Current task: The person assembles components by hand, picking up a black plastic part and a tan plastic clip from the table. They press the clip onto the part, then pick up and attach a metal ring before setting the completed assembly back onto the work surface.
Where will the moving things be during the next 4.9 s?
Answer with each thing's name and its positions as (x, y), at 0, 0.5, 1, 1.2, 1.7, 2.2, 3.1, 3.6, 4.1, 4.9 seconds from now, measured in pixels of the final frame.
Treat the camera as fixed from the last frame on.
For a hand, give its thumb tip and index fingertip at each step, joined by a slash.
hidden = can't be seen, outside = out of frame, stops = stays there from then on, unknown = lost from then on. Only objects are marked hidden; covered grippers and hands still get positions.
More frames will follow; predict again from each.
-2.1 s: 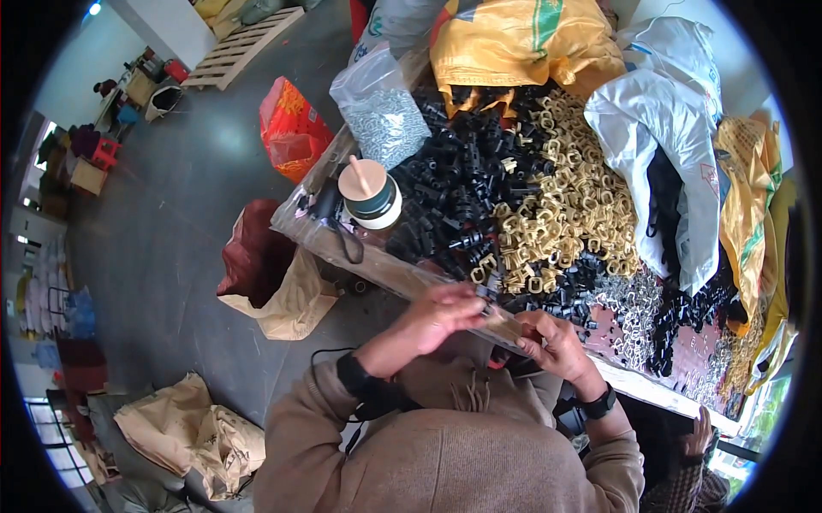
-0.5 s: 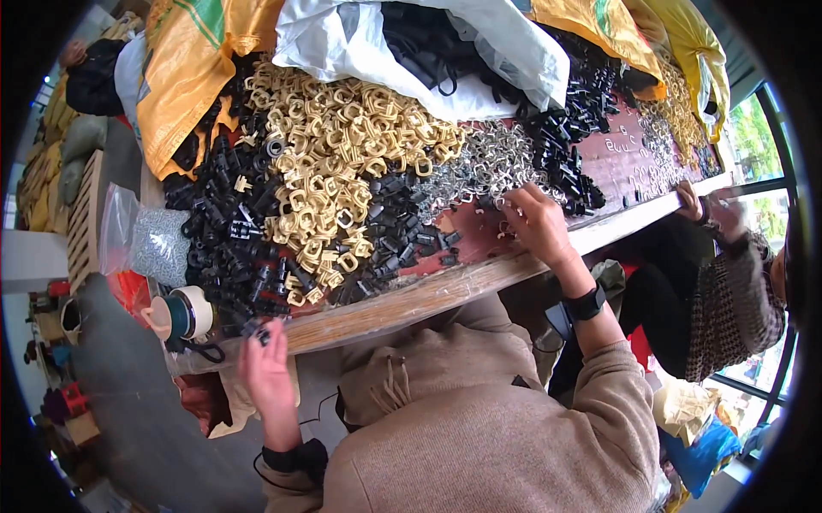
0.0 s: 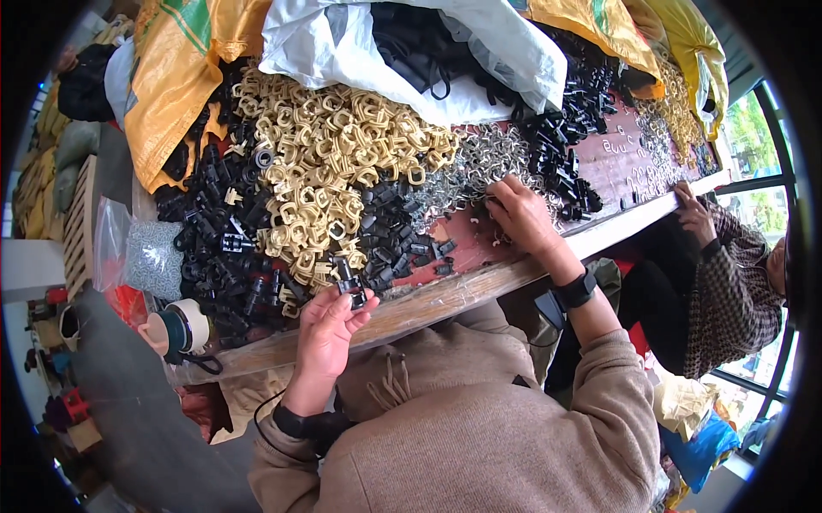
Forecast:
black plastic stem part: (351, 287) (376, 295) (405, 278) (400, 283) (389, 284) (341, 299) (380, 288) (334, 278) (389, 284) (410, 330)
tan plastic clip: hidden hidden hidden hidden hidden hidden (394, 281) (376, 287) (416, 279) (421, 327)
left hand: (343, 299)/(351, 287) (365, 303)/(378, 293) (394, 287)/(409, 277) (387, 292)/(405, 283) (374, 293)/(392, 285) (328, 308)/(344, 296) (380, 305)/(377, 278) (323, 291)/(340, 268) (375, 296)/(385, 276) (401, 317)/(421, 318)
right hand: (495, 203)/(495, 196) (499, 207)/(497, 215) (469, 240)/(468, 246) (501, 213)/(500, 203) (468, 236)/(458, 221) (371, 258)/(371, 252) (403, 289)/(409, 280) (390, 305)/(392, 278) (427, 301)/(422, 277) (439, 330)/(416, 307)

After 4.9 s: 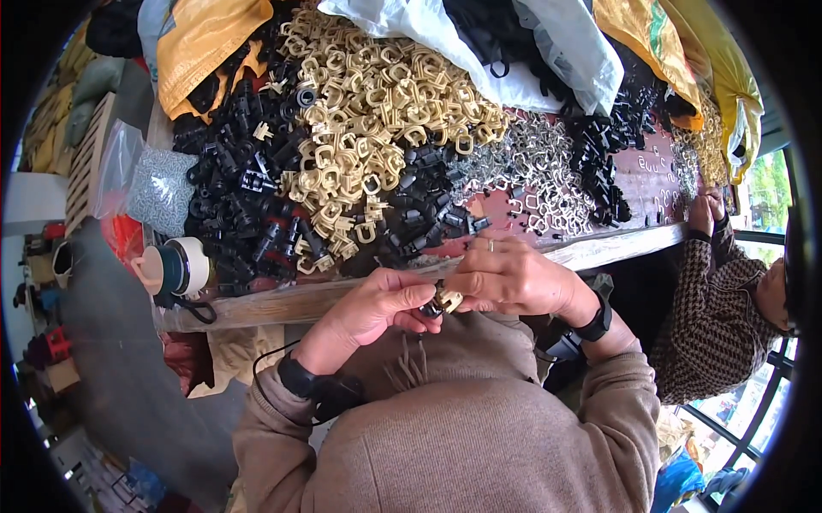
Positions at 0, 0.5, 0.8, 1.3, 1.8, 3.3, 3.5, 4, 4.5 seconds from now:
black plastic stem part: (433, 303) (430, 287) (418, 257) (424, 259) (440, 247) (417, 261) (423, 254) (392, 236) (423, 257)
tan plastic clip: (450, 300) (428, 295) (415, 263) (424, 268) (438, 239) hidden hidden hidden (421, 257)
black plastic handle with strap: hidden hidden hidden hidden hidden (497, 81) (527, 89) (552, 142) (457, 248)
left hand: (427, 286)/(445, 292) (421, 295)/(435, 297) (407, 262)/(421, 262) (415, 267)/(427, 260) (431, 241)/(438, 233) (410, 274)/(414, 246) (411, 272)/(416, 249) (384, 225)/(394, 213) (422, 258)/(427, 241)
right hand: (466, 306)/(448, 278) (474, 265)/(467, 242) (460, 227)/(463, 218) (460, 228)/(462, 216) (449, 251)/(449, 228) (493, 103)/(500, 71) (523, 111)/(532, 69) (574, 121)/(534, 95) (458, 223)/(444, 222)

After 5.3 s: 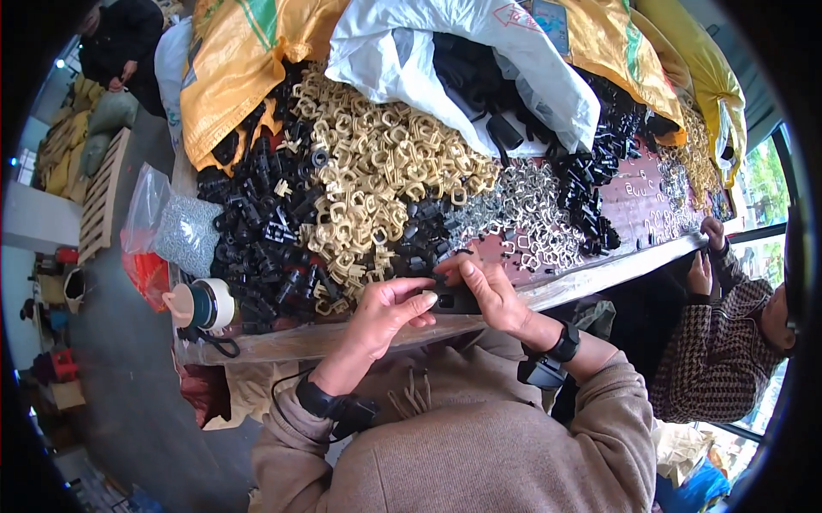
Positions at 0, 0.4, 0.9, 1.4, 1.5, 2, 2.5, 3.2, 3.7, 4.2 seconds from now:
black plastic handle with strap: (455, 299) (449, 298) (461, 303) (448, 294) (448, 296) (465, 312) (471, 311) hidden hidden hidden
left hand: (432, 298)/(435, 288) (430, 287)/(432, 270) (451, 311)/(438, 265) (437, 299)/(426, 260) (437, 301)/(427, 263) (447, 318)/(443, 277) (457, 314)/(450, 277) (253, 302)/(242, 279) (248, 305)/(247, 278) (246, 293)/(241, 275)
right hand: (465, 267)/(443, 269) (463, 319)/(420, 268) (490, 328)/(433, 272) (474, 308)/(422, 259) (472, 307)/(420, 262) (487, 311)/(441, 290) (489, 311)/(455, 293) (606, 360)/(611, 357) (516, 274)/(513, 267) (511, 260)/(508, 251)

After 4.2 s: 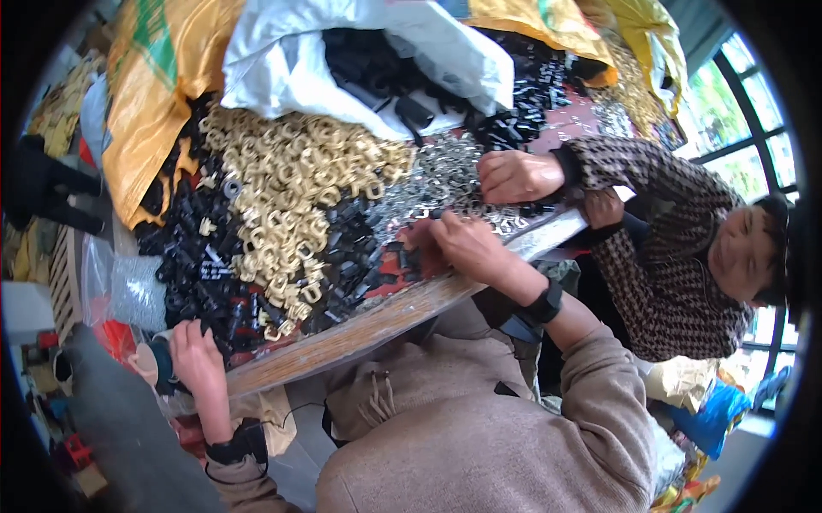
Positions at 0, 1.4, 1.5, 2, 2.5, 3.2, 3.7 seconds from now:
black plastic stem part: hidden (320, 304) (320, 303) (374, 296) (380, 303) (386, 306) (389, 313)
left hand: (202, 337)/(193, 321) (348, 295)/(346, 299) (348, 294)/(346, 297) (358, 301)/(371, 280) (370, 304)/(384, 289) (384, 317)/(395, 299) (379, 319)/(389, 306)
right hand: (448, 240)/(443, 232) (362, 302)/(356, 294) (362, 303)/(359, 294) (396, 308)/(395, 298) (396, 311)/(389, 303) (399, 321)/(396, 314) (403, 320)/(400, 312)

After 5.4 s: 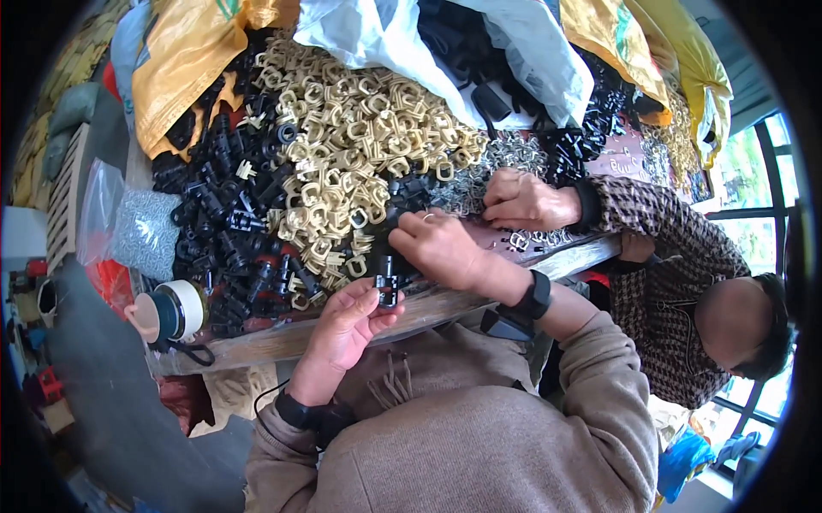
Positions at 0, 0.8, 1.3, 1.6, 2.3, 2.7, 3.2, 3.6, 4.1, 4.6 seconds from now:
black plastic stem part: (388, 283) (387, 281) (383, 280) (389, 278) (405, 274) (403, 275) (393, 268) (386, 282) (421, 278) (439, 295)
silver metal ring clip: hidden hidden hidden hidden (422, 280) (422, 282) (430, 281) (436, 280) (444, 279) (445, 307)
right hand: (413, 248)/(411, 238) (442, 274)/(442, 263) (491, 219)/(495, 205) (493, 219)/(494, 211) (431, 269)/(434, 264) (430, 278)/(432, 276) (431, 272)/(432, 272) (429, 284)/(429, 284) (456, 274)/(454, 279) (458, 302)/(462, 295)

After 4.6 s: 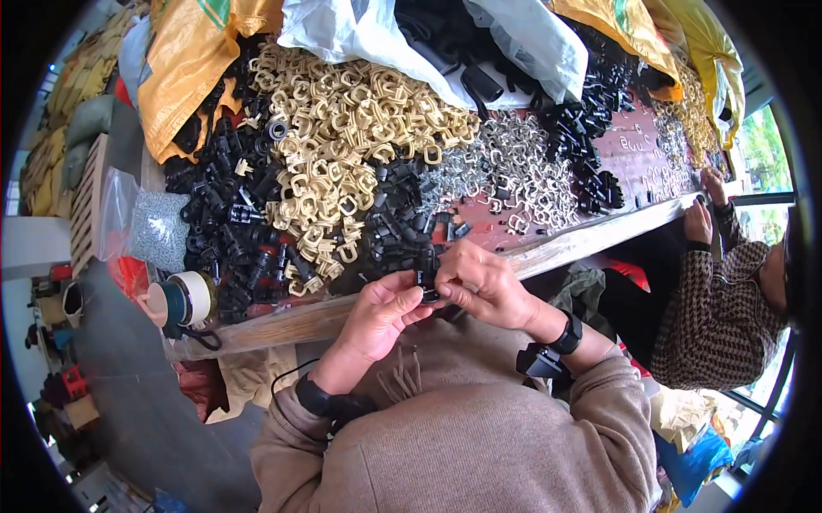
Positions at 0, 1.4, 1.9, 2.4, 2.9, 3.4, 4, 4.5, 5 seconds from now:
black plastic stem part: (428, 282) (434, 283) (427, 276) (350, 283) (346, 264) (339, 256) (359, 273) (388, 263) (405, 275)
tan plastic clip: hidden hidden hidden hidden hidden (374, 229) (395, 247) (414, 263) (413, 278)
left hand: (414, 290)/(427, 275) (421, 297)/(433, 283) (416, 290)/(428, 281) (341, 298)/(354, 284) (331, 277)/(342, 265) (326, 269)/(338, 252) (352, 282)/(363, 260) (376, 275)/(389, 259) (392, 283)/(403, 269)
right hand: (444, 288)/(448, 281) (454, 307)/(450, 299) (440, 298)/(451, 285) (403, 253)/(404, 245) (369, 230)/(369, 222) (382, 236)/(379, 226) (393, 250)/(395, 256) (421, 248)/(419, 265) (418, 266)/(423, 275)

